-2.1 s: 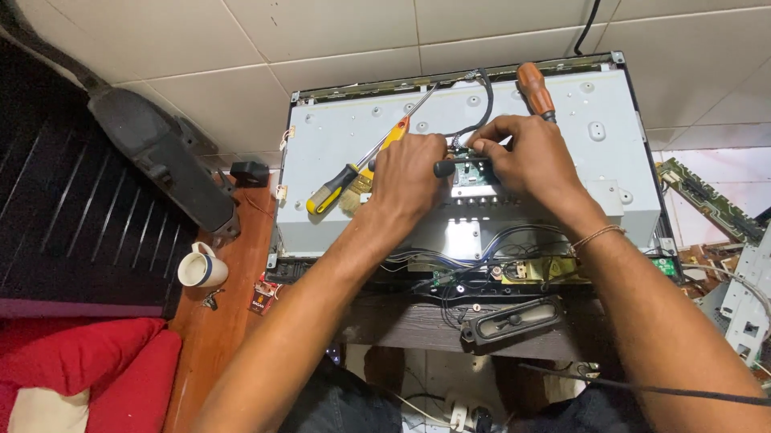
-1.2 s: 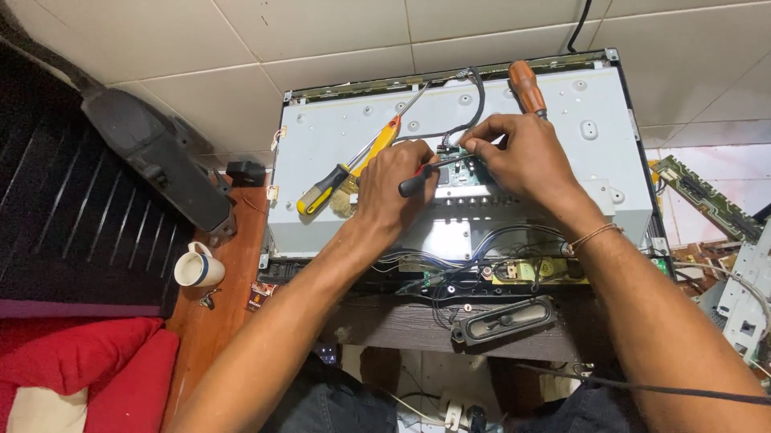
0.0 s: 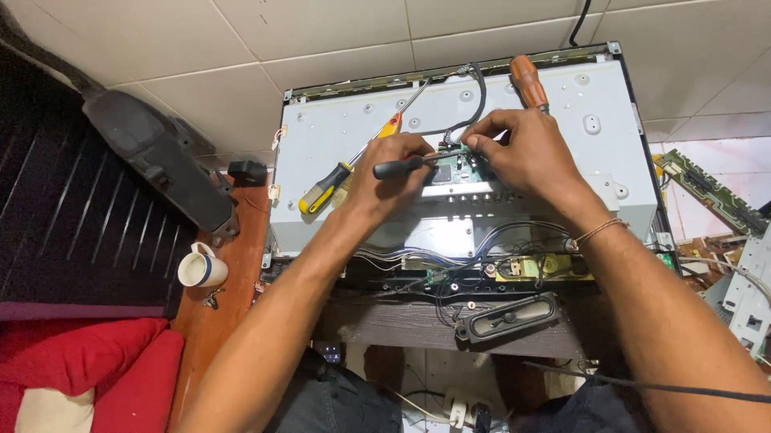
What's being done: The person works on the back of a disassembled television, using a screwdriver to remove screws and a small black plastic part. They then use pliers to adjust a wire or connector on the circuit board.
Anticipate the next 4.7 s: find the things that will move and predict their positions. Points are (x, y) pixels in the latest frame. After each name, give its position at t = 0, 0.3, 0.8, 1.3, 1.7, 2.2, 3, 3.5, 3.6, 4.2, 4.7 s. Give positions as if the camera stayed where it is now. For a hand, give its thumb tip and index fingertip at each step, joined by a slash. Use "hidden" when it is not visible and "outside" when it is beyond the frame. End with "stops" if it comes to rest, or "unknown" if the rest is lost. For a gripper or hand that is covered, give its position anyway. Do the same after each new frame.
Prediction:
red and black needle-nose pliers: (422, 160) (416, 158) (412, 153) (412, 152) (416, 162) (411, 164) (421, 165) (438, 167) (438, 166) (432, 166) (420, 160)

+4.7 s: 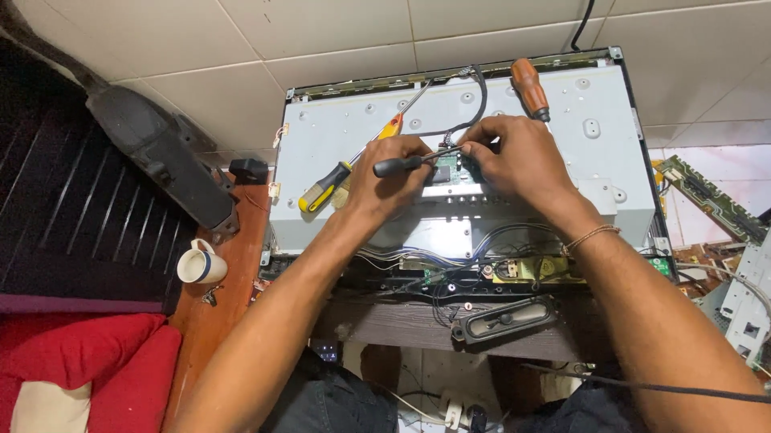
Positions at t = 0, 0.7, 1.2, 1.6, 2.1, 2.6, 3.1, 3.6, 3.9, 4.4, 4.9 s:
red and black needle-nose pliers: (419, 160) (402, 146) (408, 157) (410, 158) (413, 159) stops

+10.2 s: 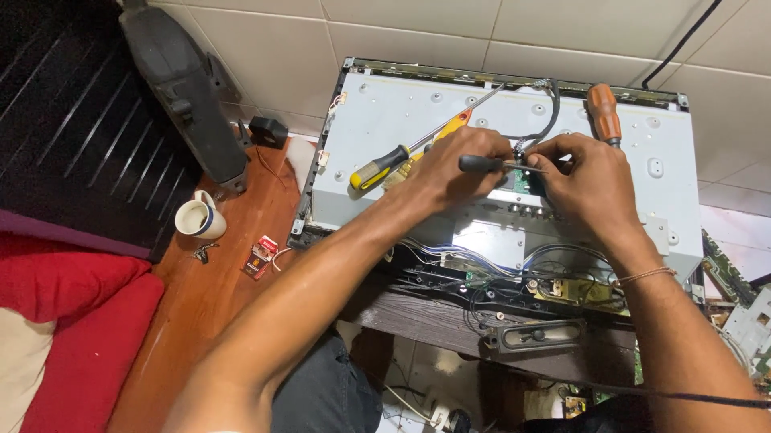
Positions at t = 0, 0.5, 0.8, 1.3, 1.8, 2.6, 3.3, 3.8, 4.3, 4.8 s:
red and black needle-nose pliers: (499, 165) (490, 163) (491, 162) (480, 159) (454, 162) (479, 162) (479, 160) (483, 161) (499, 153) (500, 155)
left hand: (493, 163)/(493, 175) (489, 163)/(490, 168) (493, 159)/(491, 170) (483, 163)/(488, 145) (458, 161)/(470, 147) (485, 171)/(495, 150) (482, 167)/(495, 153) (492, 170)/(493, 169) (489, 155)/(502, 158) (482, 162)/(501, 154)
right hand: (531, 156)/(530, 156) (534, 157)/(531, 158) (538, 159)/(533, 150) (531, 152)/(529, 143) (536, 147)/(534, 141) (535, 154)/(531, 146) (530, 155)/(530, 148) (535, 152)/(533, 149) stops

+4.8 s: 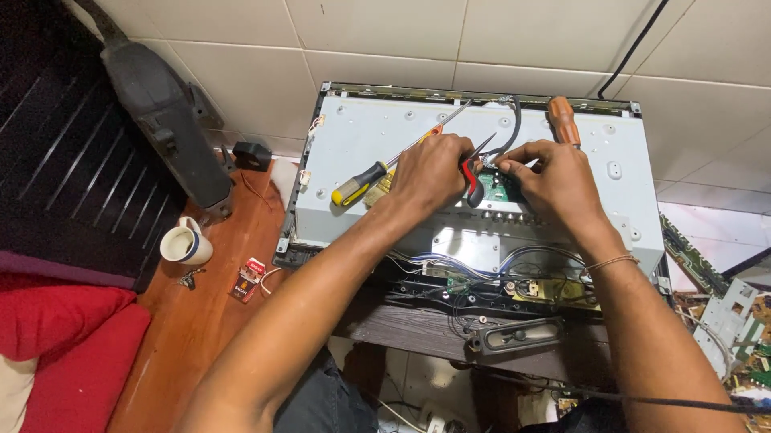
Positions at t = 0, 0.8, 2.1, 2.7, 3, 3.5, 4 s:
left hand: (454, 173)/(472, 165) (460, 172)/(472, 167) (452, 173)/(473, 170) (457, 171)/(470, 178) (457, 172)/(472, 174) (455, 171)/(474, 173) (475, 162)/(472, 170)

